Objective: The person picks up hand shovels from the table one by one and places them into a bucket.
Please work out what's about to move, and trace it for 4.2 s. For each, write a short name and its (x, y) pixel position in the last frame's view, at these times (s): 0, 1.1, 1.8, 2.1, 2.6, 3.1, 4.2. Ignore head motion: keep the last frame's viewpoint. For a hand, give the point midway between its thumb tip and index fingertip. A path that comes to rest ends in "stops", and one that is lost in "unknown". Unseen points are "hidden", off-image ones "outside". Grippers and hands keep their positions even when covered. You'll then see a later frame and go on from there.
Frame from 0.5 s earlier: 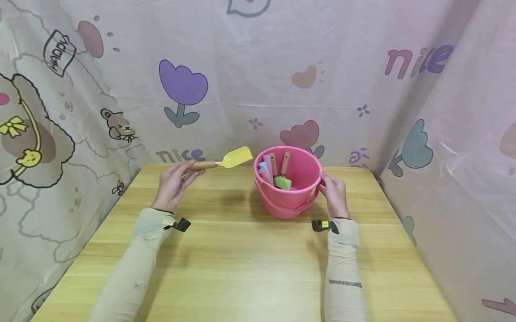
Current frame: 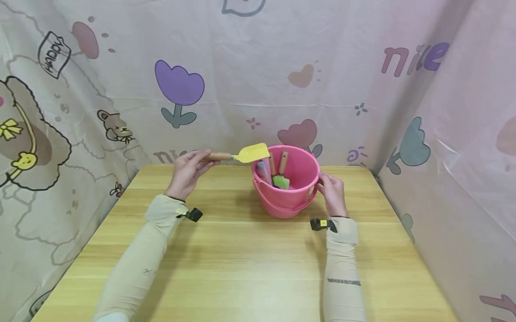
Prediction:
yellow hand shovel with wooden handle: (239, 157) (274, 176) (276, 183) stops
left hand: (203, 151) (256, 160) (266, 173) (266, 176) (268, 177) (270, 181) (271, 181)

